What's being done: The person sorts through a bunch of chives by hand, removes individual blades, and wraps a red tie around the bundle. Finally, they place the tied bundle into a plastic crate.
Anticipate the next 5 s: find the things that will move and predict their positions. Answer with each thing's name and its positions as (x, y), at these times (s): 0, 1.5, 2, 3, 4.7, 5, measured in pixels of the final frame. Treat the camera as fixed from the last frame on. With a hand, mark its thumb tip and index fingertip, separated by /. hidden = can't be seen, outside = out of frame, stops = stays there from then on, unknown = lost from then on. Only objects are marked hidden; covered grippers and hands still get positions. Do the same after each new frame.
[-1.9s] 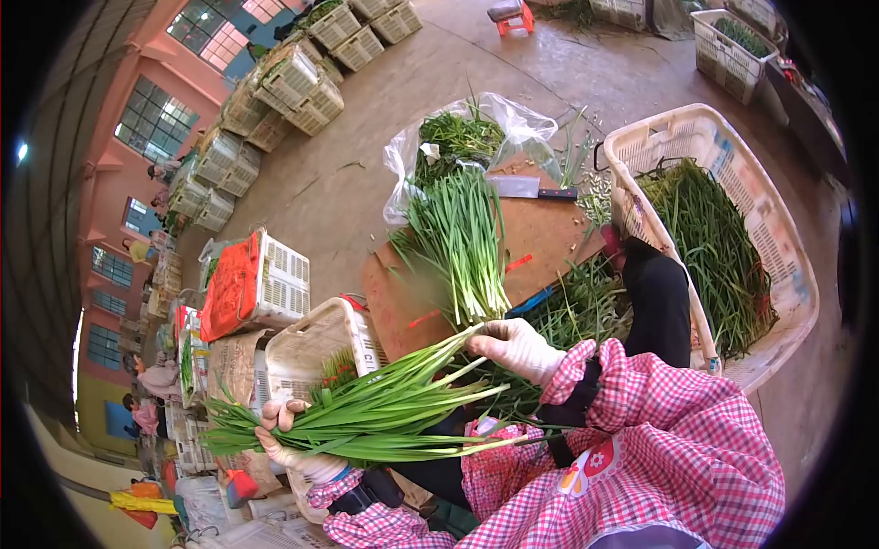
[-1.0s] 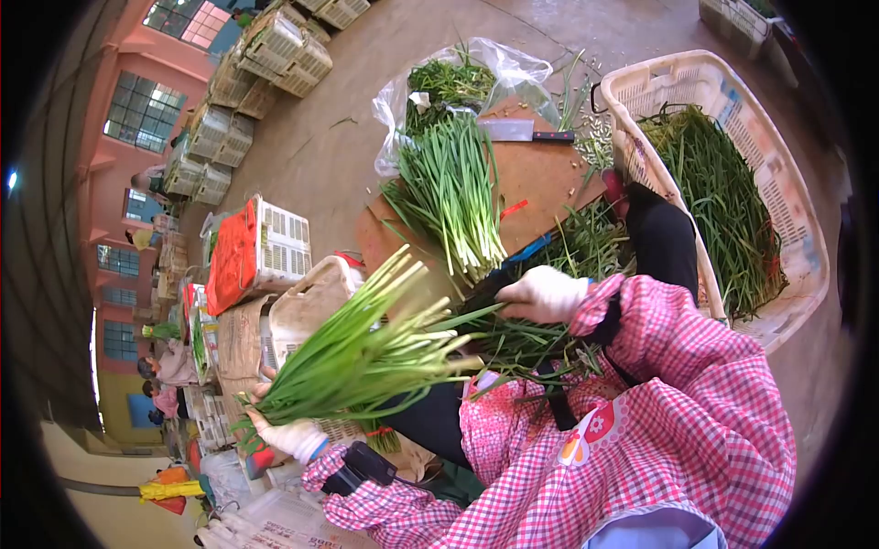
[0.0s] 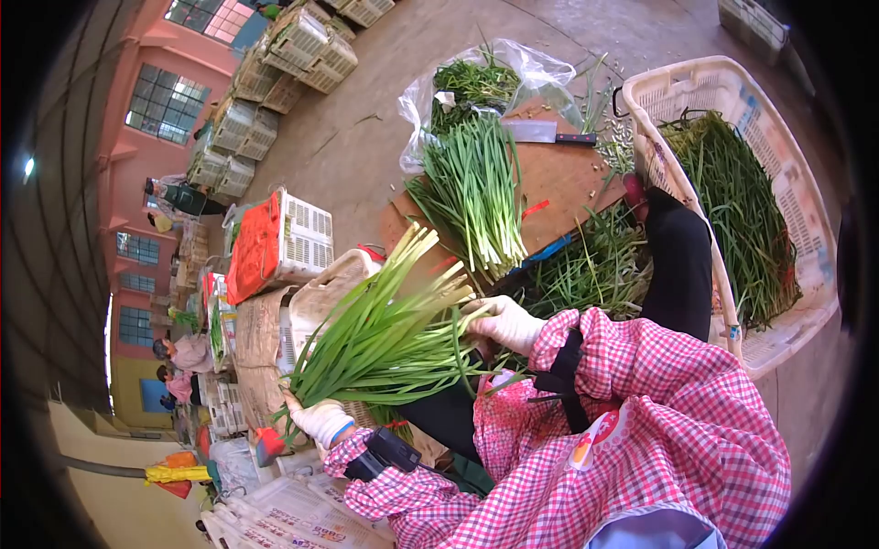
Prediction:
bunch of green chives: (374, 338) (388, 325) (389, 336) (388, 326) (347, 342) (355, 339)
left hand: (281, 386)/(291, 371) (300, 374)/(309, 359) (289, 364)/(299, 347) (283, 377)/(293, 356) (288, 406)/(277, 393) (266, 406)/(265, 380)
right hand: (462, 327)/(454, 320) (483, 329)/(478, 330) (559, 365)/(567, 373) (490, 344)/(492, 357) (474, 392)/(458, 367) (522, 379)/(525, 372)

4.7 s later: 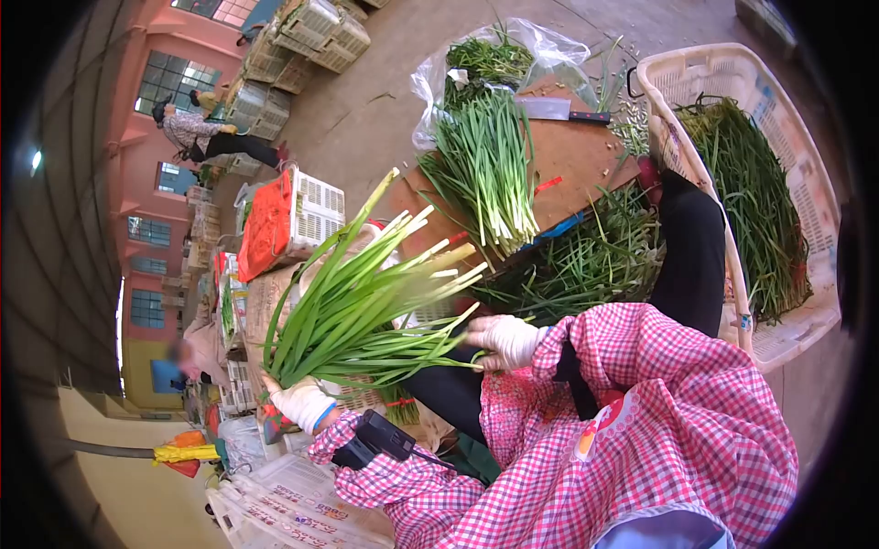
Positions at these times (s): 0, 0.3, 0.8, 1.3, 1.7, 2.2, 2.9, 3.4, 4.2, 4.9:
bunch of green chives: (354, 316) (363, 313) (364, 307) (364, 311) (360, 312) (365, 312) (385, 303) (404, 304) (443, 302) (384, 342)
left hand: (294, 380)/(284, 368) (272, 380)/(272, 354) (275, 350)/(281, 332) (281, 363)/(283, 349) (281, 367)/(281, 352) (309, 367)/(296, 361) (288, 359)/(292, 336) (277, 337)/(289, 317) (323, 323)/(335, 314) (271, 375)/(272, 360)
right hand: (481, 369)/(465, 342) (529, 357)/(533, 350) (481, 371)/(473, 340) (537, 362)/(527, 357) (486, 326)/(475, 301) (532, 330)/(522, 337) (473, 289)/(452, 269) (494, 256)/(482, 249) (547, 254)/(545, 245) (648, 199)/(647, 194)

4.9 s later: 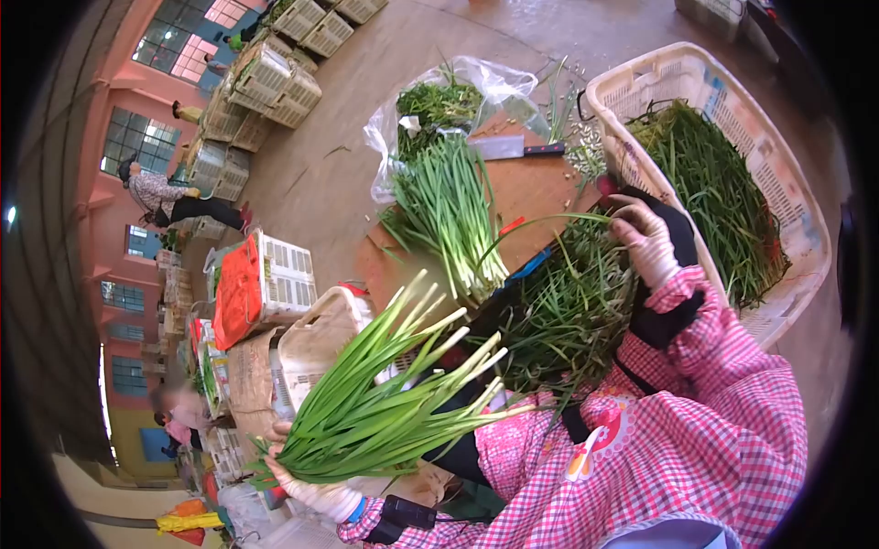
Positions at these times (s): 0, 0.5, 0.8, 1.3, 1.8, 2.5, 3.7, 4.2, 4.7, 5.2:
bunch of green chives: (374, 409) (346, 433) (359, 417) (376, 398) (363, 393) (377, 409) (368, 422) (364, 437) (370, 436) (364, 430)
left hand: (268, 454)/(266, 440) (251, 479)/(251, 460) (248, 464)/(249, 447) (251, 425)/(264, 423) (251, 424)/(264, 422) (263, 428)/(278, 428) (258, 449)/(270, 447) (249, 462)/(266, 470) (251, 463)/(268, 470) (243, 458)/(257, 461)
right hand: (614, 228)/(612, 223) (535, 343)/(517, 327) (459, 361)/(448, 370) (538, 376)/(544, 381) (623, 332)/(625, 323) (472, 377)/(473, 356) (559, 317)/(551, 287) (538, 370)/(531, 352) (491, 343)/(489, 327) (541, 352)/(515, 339)

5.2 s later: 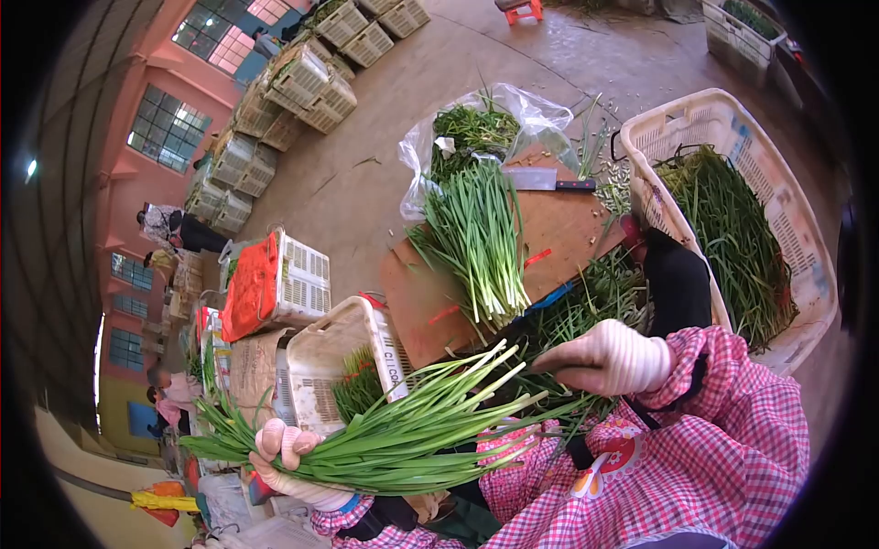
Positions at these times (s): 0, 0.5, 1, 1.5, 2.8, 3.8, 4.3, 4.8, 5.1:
bunch of green chives: (382, 439) (392, 452) (406, 449) (410, 455) (367, 428) (467, 282) (435, 353) (385, 414) (376, 418)
left hand: (254, 453)/(268, 458) (259, 460)/(279, 469) (276, 475)/(291, 479) (280, 488)/(306, 494) (253, 434)/(263, 440) (509, 350)/(480, 319) (431, 400)/(415, 336) (310, 397)/(310, 383) (292, 418)/(290, 404)
right hand: (564, 379)/(541, 364) (520, 373)/(511, 357) (543, 380)/(543, 364) (525, 387)/(514, 369) (614, 365)/(606, 366) (470, 343)/(460, 311) (454, 402)/(427, 379) (507, 396)/(498, 387) (542, 349)/(544, 361)

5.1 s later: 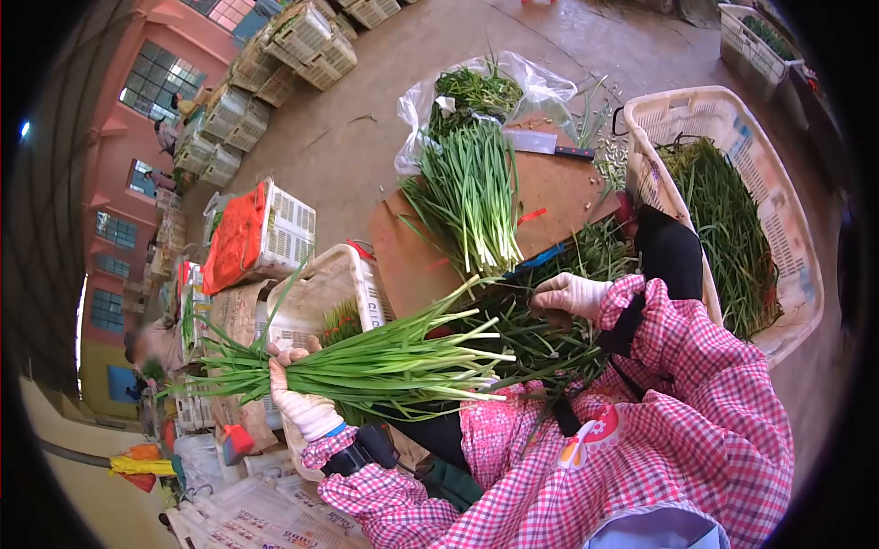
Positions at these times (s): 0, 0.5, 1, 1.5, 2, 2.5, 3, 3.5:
left hand: (272, 360)/(271, 345) (263, 372)/(276, 360) (271, 366)/(287, 355) (272, 366)/(280, 362) (272, 363)/(274, 351) (270, 357)/(272, 344) (255, 373)/(264, 362) (258, 374)/(267, 367)
right hand: (536, 300)/(536, 314) (572, 341)/(567, 316) (504, 376)/(500, 364) (519, 344)/(504, 339) (487, 316)/(478, 331) (561, 367)/(551, 383) (618, 336)/(612, 320) (518, 392)/(493, 354)

